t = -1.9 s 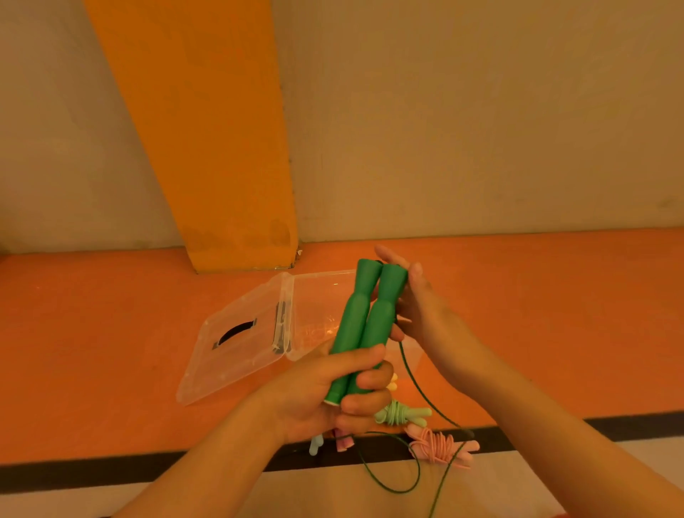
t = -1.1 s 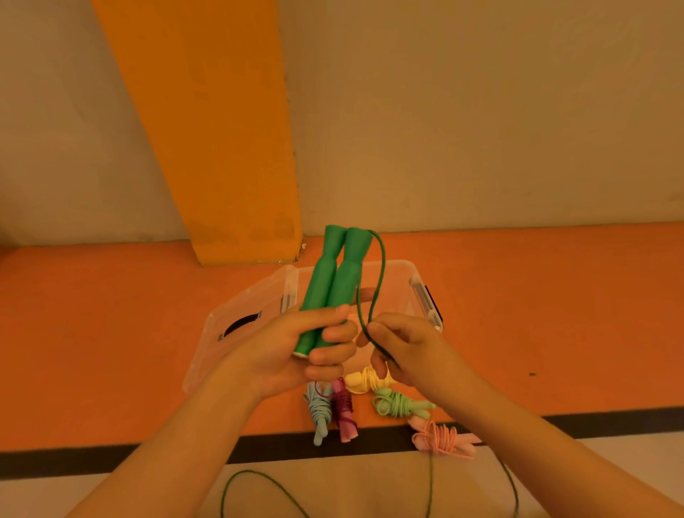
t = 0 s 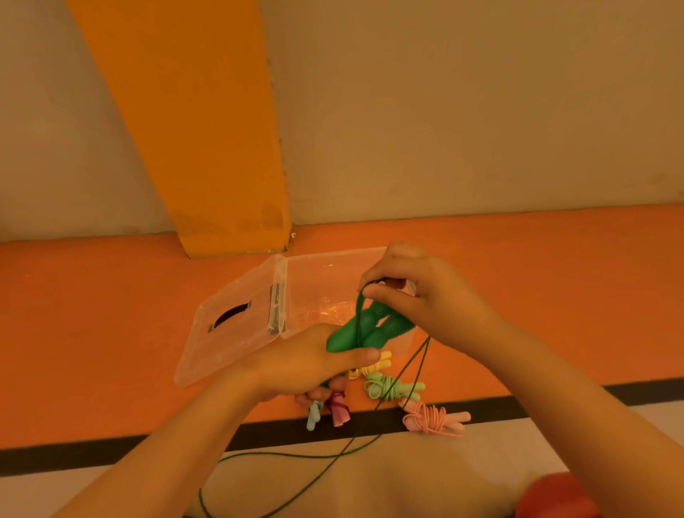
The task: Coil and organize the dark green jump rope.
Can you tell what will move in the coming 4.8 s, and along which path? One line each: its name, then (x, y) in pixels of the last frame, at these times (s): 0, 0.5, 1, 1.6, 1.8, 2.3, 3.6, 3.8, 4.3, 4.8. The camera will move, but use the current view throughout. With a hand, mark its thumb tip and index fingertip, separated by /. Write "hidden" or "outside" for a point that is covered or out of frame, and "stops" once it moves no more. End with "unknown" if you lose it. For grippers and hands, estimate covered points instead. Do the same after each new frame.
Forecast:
dark green jump rope: (361, 333) (342, 314) (312, 279) (280, 270) (279, 269) (364, 345) (343, 324) (308, 280) (306, 292) (369, 375)
left hand: (380, 354)/(364, 363) (352, 329)/(359, 345) (323, 286)/(345, 303) (299, 266)/(303, 279) (295, 269)/(289, 267) (362, 368)/(368, 349) (361, 336)/(358, 349) (322, 281)/(329, 293) (323, 301)/(312, 297) (385, 394)/(385, 370)
right hand: (358, 289)/(357, 290) (392, 255)/(368, 245) (372, 293)/(347, 282) (367, 316)/(353, 305) (363, 321)/(353, 312) (378, 288)/(371, 292) (377, 276)/(374, 288) (372, 296)/(363, 292) (373, 304)/(371, 308) (354, 348)/(354, 340)

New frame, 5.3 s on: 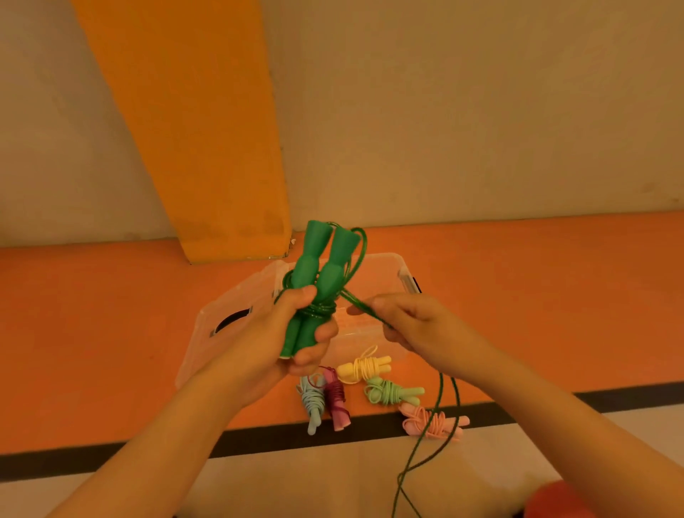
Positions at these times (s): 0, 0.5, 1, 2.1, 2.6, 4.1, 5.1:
dark green jump rope: (317, 290) (308, 302) (367, 360) (322, 314) (365, 357) (369, 370) (356, 355)
left hand: (325, 294)/(335, 302) (324, 309)/(314, 306) (384, 378)/(387, 365) (334, 332)/(327, 319) (388, 372)/(378, 355) (388, 391)/(390, 365) (362, 367)/(370, 360)
right hand: (370, 296)/(346, 309) (375, 312)/(369, 313) (356, 332)/(355, 326) (374, 308)/(372, 309) (355, 321)/(351, 324) (361, 329)/(357, 326) (368, 299)/(370, 319)

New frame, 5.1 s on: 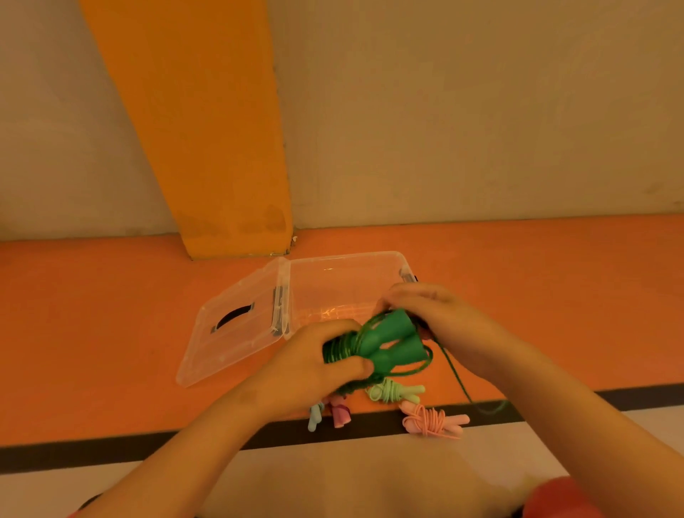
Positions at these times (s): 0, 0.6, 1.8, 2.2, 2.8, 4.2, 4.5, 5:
dark green jump rope: (361, 350) (337, 308) (361, 389) (339, 333) (308, 307) (391, 378) (399, 415) (365, 362)
left hand: (367, 362)/(375, 355) (335, 292)/(343, 290) (377, 397)/(381, 384) (350, 318)/(360, 303) (307, 285)/(318, 284) (405, 364)/(414, 353) (424, 423)/(442, 386) (381, 338)/(386, 342)
right hand: (373, 295)/(375, 315) (363, 310)/(361, 328) (361, 345)/(368, 349) (362, 310)/(357, 314) (395, 332)/(403, 324) (363, 302)/(377, 308) (362, 311)/(366, 314) (417, 223)/(418, 239)

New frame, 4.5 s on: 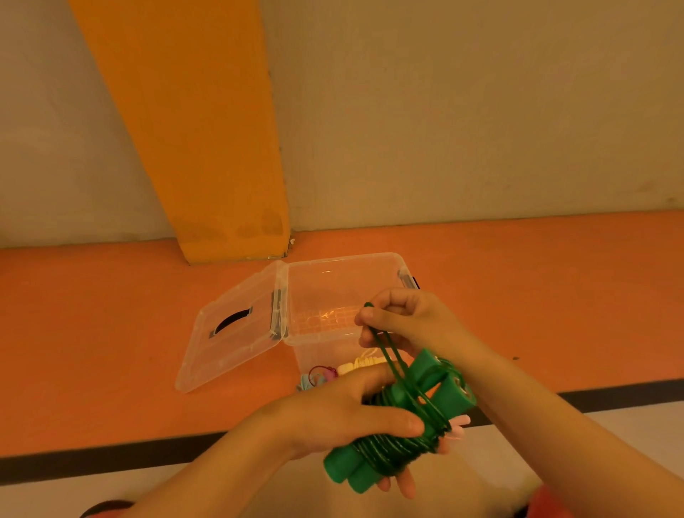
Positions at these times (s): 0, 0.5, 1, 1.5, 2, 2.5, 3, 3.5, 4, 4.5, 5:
dark green jump rope: (400, 420) (364, 367) (351, 358) (335, 345) (340, 339) (339, 339) (347, 333) (347, 329) (353, 335) (346, 327) (343, 329)
left hand: (425, 428)/(442, 389) (380, 342)/(386, 345) (377, 333)/(398, 344) (352, 300)/(388, 333) (356, 305)/(374, 328) (355, 313)/(365, 321) (356, 308)/(366, 318) (348, 311)/(353, 314) (358, 314)/(364, 318) (346, 300)/(355, 309) (343, 298)/(350, 311)
right hand: (360, 315)/(365, 318) (414, 226)/(415, 242) (390, 273)/(395, 283) (364, 305)/(369, 299) (368, 309)/(371, 303) (363, 316)/(368, 300) (376, 314)/(393, 295) (366, 317)/(366, 316) (375, 318)/(370, 320) (372, 309)/(354, 306) (371, 298)/(352, 299)

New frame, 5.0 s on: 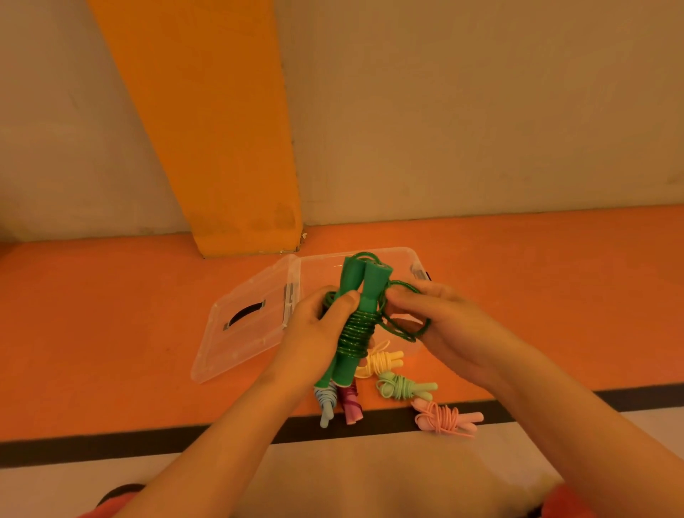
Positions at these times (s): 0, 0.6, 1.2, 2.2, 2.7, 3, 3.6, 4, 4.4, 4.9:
dark green jump rope: (356, 323) (365, 327) (350, 321) (387, 352) (390, 361) (386, 345) (358, 338) (360, 334) (358, 323) (354, 320)
left hand: (356, 292)/(363, 305) (364, 290)/(384, 315) (348, 282)/(375, 309) (392, 315)/(401, 332) (395, 308)/(415, 348) (388, 301)/(402, 323) (357, 304)/(367, 318) (365, 299)/(374, 316) (358, 289)/(373, 303) (359, 293)/(370, 300)
right hand: (384, 292)/(366, 293) (392, 275)/(383, 300) (368, 319)/(385, 288) (447, 247)/(399, 269) (377, 281)/(351, 257) (408, 264)/(382, 253) (375, 320)/(359, 270) (384, 322)/(377, 295) (404, 287)/(401, 277) (405, 287)/(404, 279)

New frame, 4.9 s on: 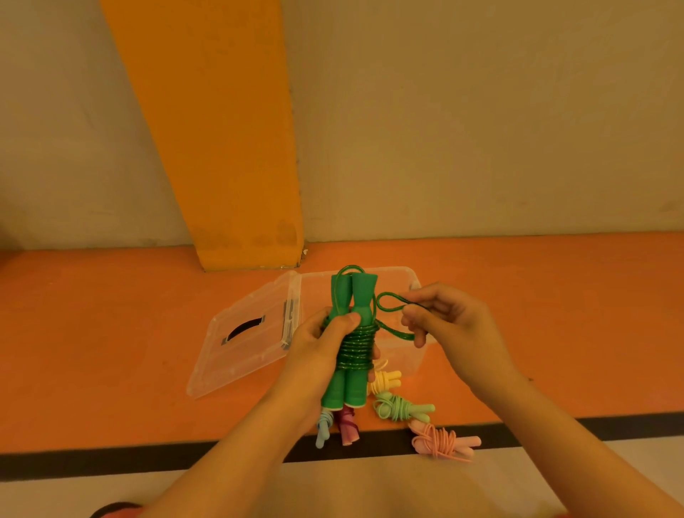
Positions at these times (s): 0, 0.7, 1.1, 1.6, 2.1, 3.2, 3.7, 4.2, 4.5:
dark green jump rope: (354, 341) (368, 349) (368, 350) (366, 352) (363, 349) (365, 370) (364, 369) (359, 346) (359, 335)
left hand: (359, 315)/(369, 321) (374, 325)/(383, 331) (375, 327)/(384, 327) (374, 327)/(381, 332) (372, 321)/(379, 324) (371, 346)/(365, 356) (371, 345)/(368, 347) (373, 342)/(365, 337) (377, 337)/(365, 327)
right hand: (404, 309)/(403, 302) (399, 315)/(384, 307) (399, 317)/(383, 305) (396, 315)/(383, 321) (384, 327)/(366, 308) (418, 273)/(418, 304) (395, 309)/(400, 324) (386, 305)/(382, 316) (384, 315)/(386, 321)

